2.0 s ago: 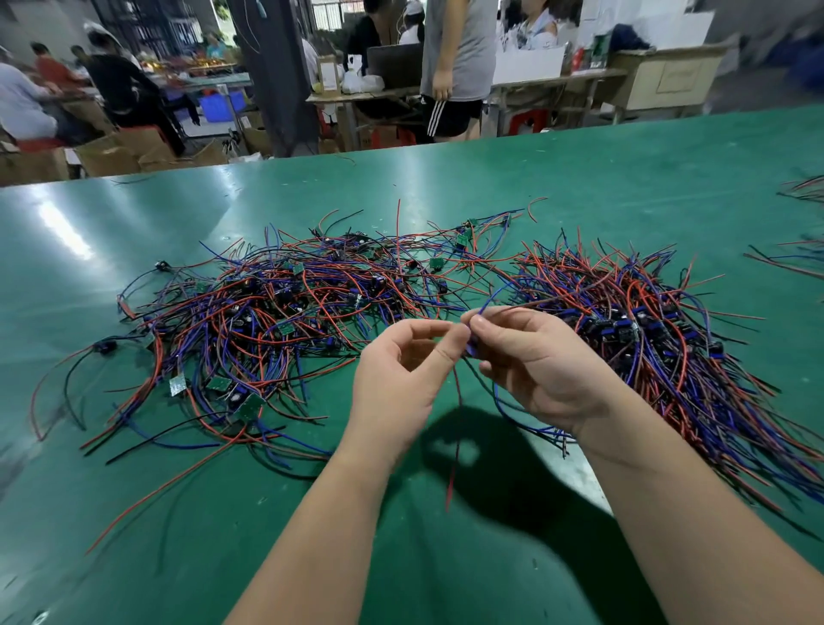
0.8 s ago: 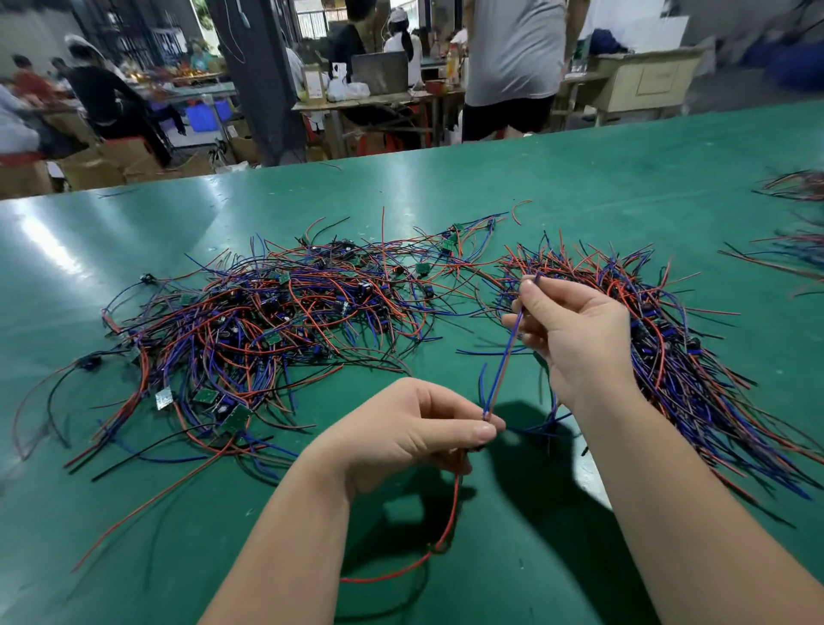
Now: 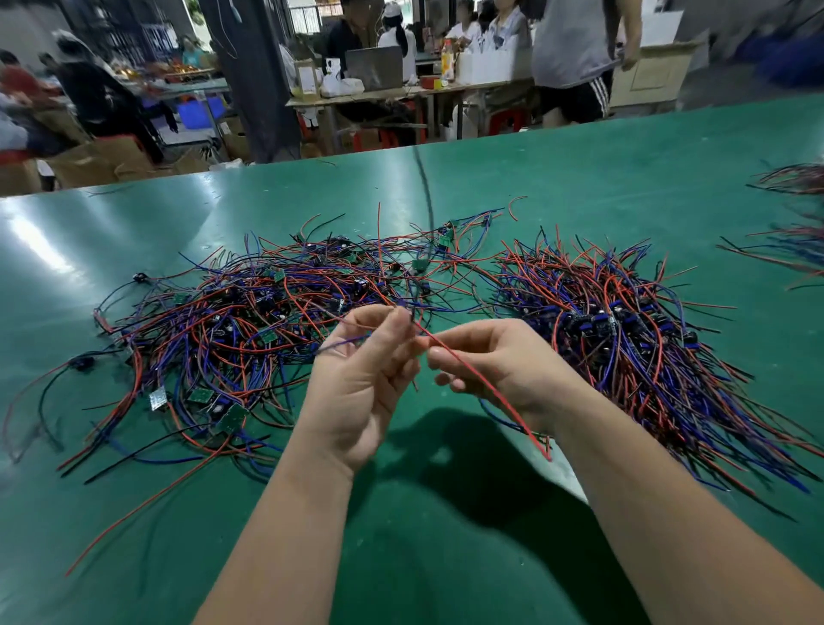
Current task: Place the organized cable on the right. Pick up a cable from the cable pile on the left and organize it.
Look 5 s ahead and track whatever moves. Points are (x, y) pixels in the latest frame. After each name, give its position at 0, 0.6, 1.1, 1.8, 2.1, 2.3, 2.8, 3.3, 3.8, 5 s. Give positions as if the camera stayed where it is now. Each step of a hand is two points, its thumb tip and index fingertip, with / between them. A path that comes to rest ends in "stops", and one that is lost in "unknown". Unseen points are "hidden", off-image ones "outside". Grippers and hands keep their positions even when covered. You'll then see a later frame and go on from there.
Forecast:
multicolored cable with small circuit board: (412, 325) (404, 338) (439, 352) (456, 391) (464, 431) (439, 433) (408, 355) (521, 255) hidden hidden
left hand: (409, 318)/(396, 315) (400, 314)/(384, 323) (462, 354)/(428, 359) (465, 376)/(469, 386) (479, 422)/(479, 422) (446, 422)/(452, 423) (406, 347)/(400, 350) (384, 313)/(395, 332) (306, 378)/(300, 366) (396, 325)/(390, 317)
right hand: (423, 360)/(420, 350) (405, 378)/(400, 338) (436, 330)/(435, 344) (452, 326)/(461, 330) (482, 302)/(492, 302) (505, 283)/(507, 291) (404, 369)/(413, 347) (515, 263)/(521, 249) (513, 304)/(516, 282) (498, 281)/(477, 287)

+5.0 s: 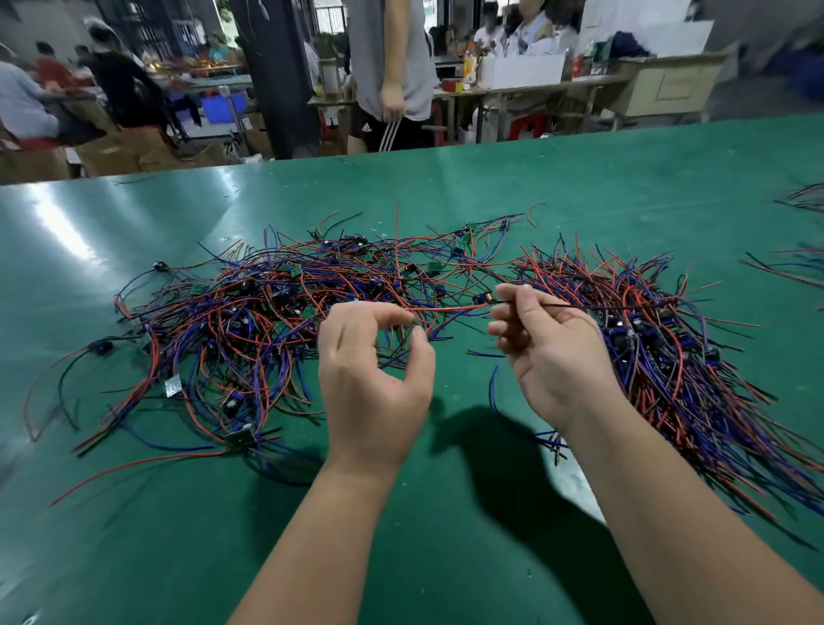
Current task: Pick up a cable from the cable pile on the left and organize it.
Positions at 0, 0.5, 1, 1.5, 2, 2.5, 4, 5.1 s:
multicolored cable with small circuit board: (482, 300) (478, 308) (502, 347) (424, 314) (468, 352) (466, 359) (488, 342) (462, 361)
left hand: (413, 326)/(408, 317) (401, 316)/(400, 297) (430, 338)/(446, 360) (412, 312)/(436, 333) (468, 341)/(487, 368) (480, 362)/(475, 377) (445, 368)/(477, 334) (453, 348)/(453, 371)
right hand: (516, 287)/(496, 292) (508, 296)/(498, 305) (521, 308)/(538, 325) (471, 348)/(441, 329) (474, 337)/(470, 338) (484, 318)/(475, 326) (492, 308)/(476, 314) (429, 375)/(440, 354)

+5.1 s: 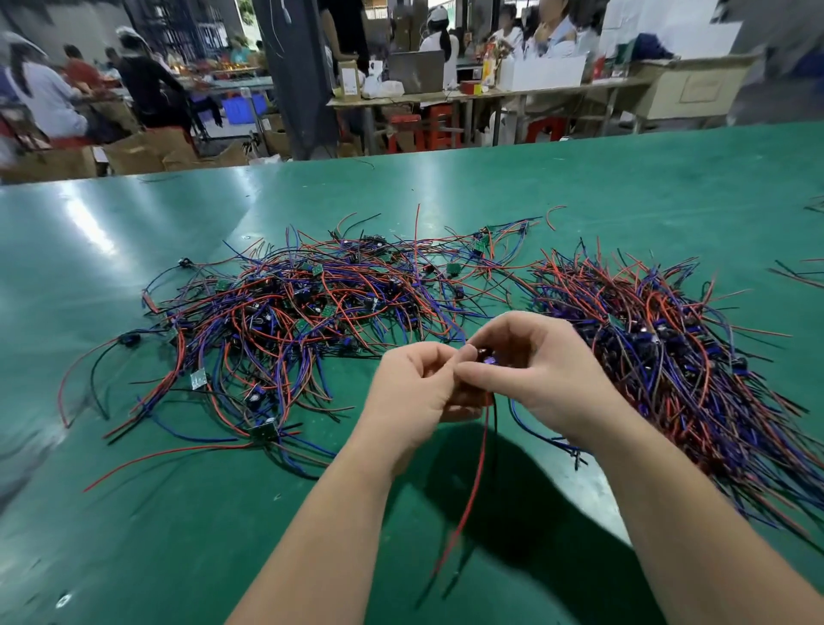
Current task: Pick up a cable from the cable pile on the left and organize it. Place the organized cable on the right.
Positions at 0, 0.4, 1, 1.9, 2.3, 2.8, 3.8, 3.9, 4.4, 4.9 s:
multicolored cable with small circuit board: (487, 362) (633, 276) hidden hidden hidden hidden hidden hidden hidden hidden
multicolored cable with small circuit board: hidden hidden (371, 291) (502, 337) (498, 347) (540, 405) (464, 323) (461, 332) (489, 313) (486, 382)
left hand: (477, 349)/(477, 371) (328, 363)/(267, 322) (392, 296)/(390, 293) (496, 352)/(493, 343) (500, 348)/(508, 357) (543, 403)/(549, 422) (488, 338)/(459, 332) (492, 337)/(464, 340) (508, 343)/(490, 340) (496, 369)/(493, 375)
right hand: (454, 375)/(465, 354) (612, 272)/(626, 250) (476, 349)/(472, 332) (528, 291)/(506, 283) (508, 312)/(500, 307) (571, 276)/(567, 283) (484, 340)/(469, 321) (482, 352)/(469, 323) (519, 300)/(500, 307) (483, 340)/(484, 340)

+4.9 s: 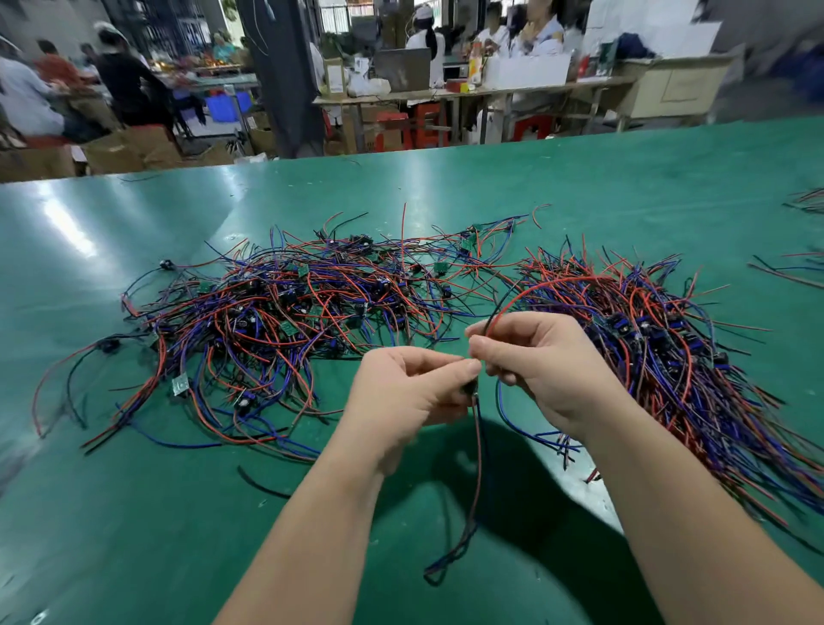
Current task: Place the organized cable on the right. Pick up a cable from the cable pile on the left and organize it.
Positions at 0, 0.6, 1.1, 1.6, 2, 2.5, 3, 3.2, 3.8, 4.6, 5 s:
multicolored cable with small circuit board: (471, 383) (483, 449) (451, 338) hidden hidden hidden hidden hidden hidden hidden hidden
multicolored cable with small circuit board: hidden hidden hidden (315, 344) (385, 274) (477, 276) (418, 303) (438, 322) (492, 187) hidden hidden
multicolored cable with small circuit board: hidden hidden hidden hidden hidden hidden hidden hidden hidden (346, 283) (492, 298)
left hand: (481, 369)/(478, 375) (497, 441)/(487, 442) (421, 324)/(444, 339) (299, 343)/(304, 337) (402, 300)/(392, 275) (470, 350)/(479, 334) (412, 308)/(416, 277) (464, 338)/(442, 297) (342, 366)/(331, 352) (341, 297)/(348, 282) (424, 352)/(438, 371)
right hand: (468, 340)/(469, 340) (531, 294)/(516, 303) (443, 353)/(445, 326) (558, 301)/(550, 271) (494, 290)/(457, 312) (504, 313)/(488, 285) (452, 373)/(441, 357) (467, 333)/(456, 323) (507, 160)/(507, 152) (442, 251)/(436, 291) (488, 307)/(459, 312)

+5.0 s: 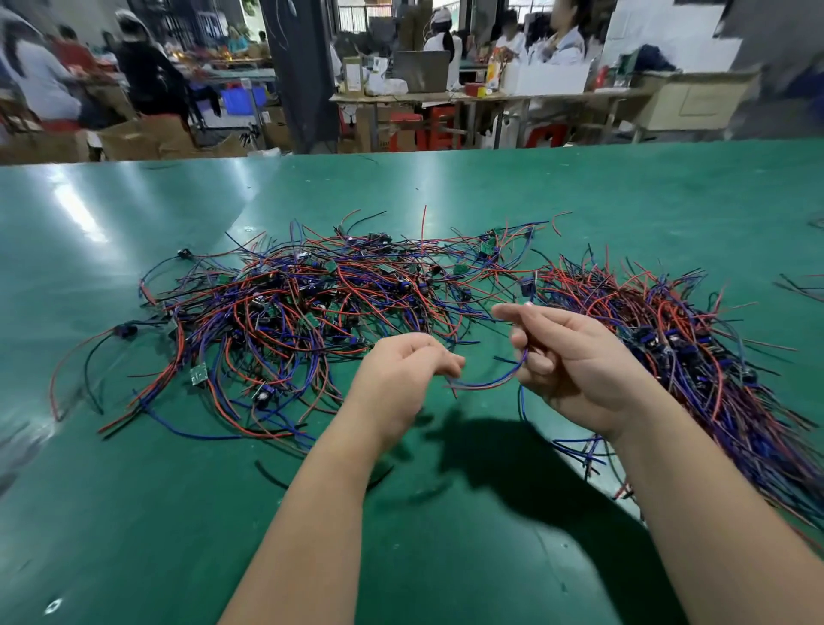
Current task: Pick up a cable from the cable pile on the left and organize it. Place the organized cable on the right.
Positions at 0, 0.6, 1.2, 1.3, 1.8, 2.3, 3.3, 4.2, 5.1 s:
multicolored cable with small circuit board: (525, 303) (468, 355) (483, 417) (498, 434) (476, 339) (423, 281) (517, 387) (559, 350) hidden
bundle of aligned red, blue and black cables: (671, 360) (671, 360) (671, 360) (671, 360) (671, 360) (671, 360) (671, 360) (671, 360) (720, 367)
left hand: (453, 354)/(467, 374) (470, 339)/(483, 339) (494, 398)/(468, 378) (508, 417)/(489, 395) (490, 352)/(472, 337) (395, 310)/(426, 277) (523, 401)/(495, 353) (477, 368)/(475, 354) (354, 358)/(369, 343)
right hand: (521, 311)/(490, 315) (483, 374)/(465, 355) (493, 351)/(499, 356) (522, 330)/(529, 329) (550, 313)/(538, 300) (543, 317)/(522, 317) (507, 362)/(496, 360) (539, 337)/(542, 341) (558, 353)/(565, 320)

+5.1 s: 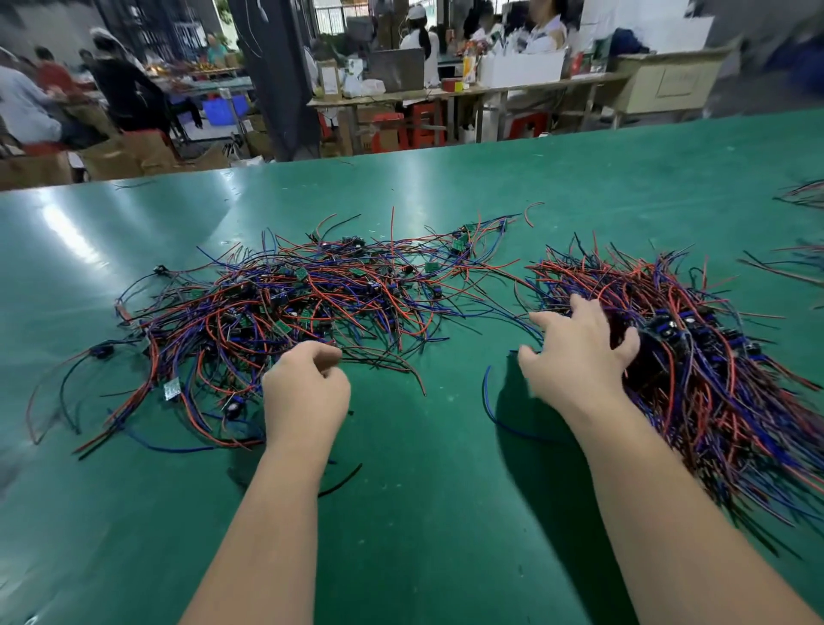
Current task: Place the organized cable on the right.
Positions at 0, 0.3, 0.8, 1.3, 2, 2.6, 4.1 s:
multicolored cable with small circuit board: hidden (317, 303) (486, 371) (428, 382) (460, 337) (466, 312) hidden
left hand: (321, 363)/(337, 347) (306, 314)/(314, 293) (490, 401)/(497, 440) (386, 309)/(424, 312) (467, 352)/(495, 375) (428, 341)/(435, 348) (403, 377)/(404, 372)
right hand: (522, 344)/(529, 312) (455, 336)/(452, 343) (458, 332)/(448, 329) (423, 385)/(408, 393) (466, 323)/(454, 322) (466, 299)/(471, 291) (523, 376)/(513, 378)

